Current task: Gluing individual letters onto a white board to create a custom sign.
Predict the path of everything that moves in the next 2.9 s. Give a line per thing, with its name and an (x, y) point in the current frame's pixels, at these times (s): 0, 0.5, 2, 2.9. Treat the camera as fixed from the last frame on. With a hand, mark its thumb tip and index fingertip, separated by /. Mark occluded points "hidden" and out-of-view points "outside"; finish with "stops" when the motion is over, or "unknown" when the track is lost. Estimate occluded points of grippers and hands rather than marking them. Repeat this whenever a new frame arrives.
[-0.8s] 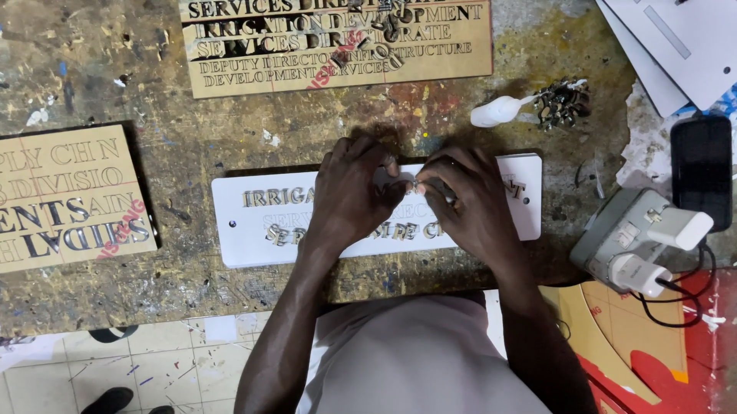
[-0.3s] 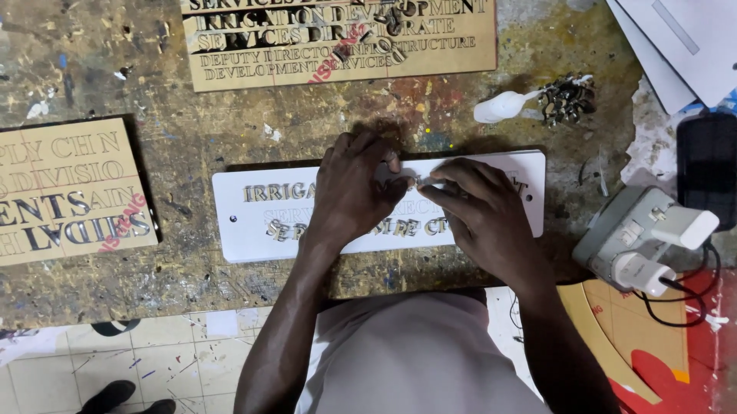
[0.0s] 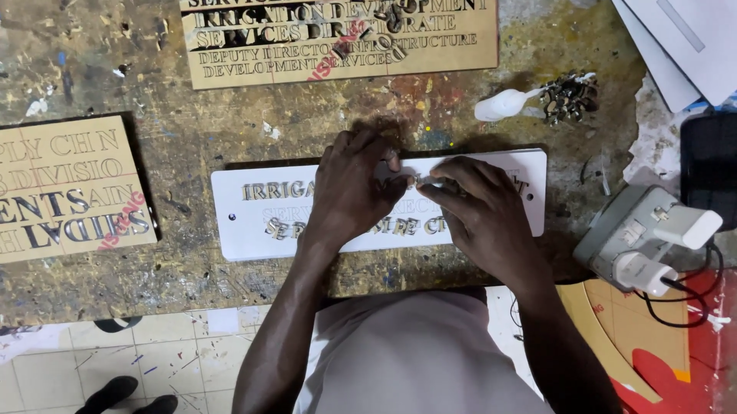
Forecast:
left hand: (405, 182)/(393, 172) (404, 179)/(394, 171) (405, 185)/(403, 159) (401, 185)/(409, 154)

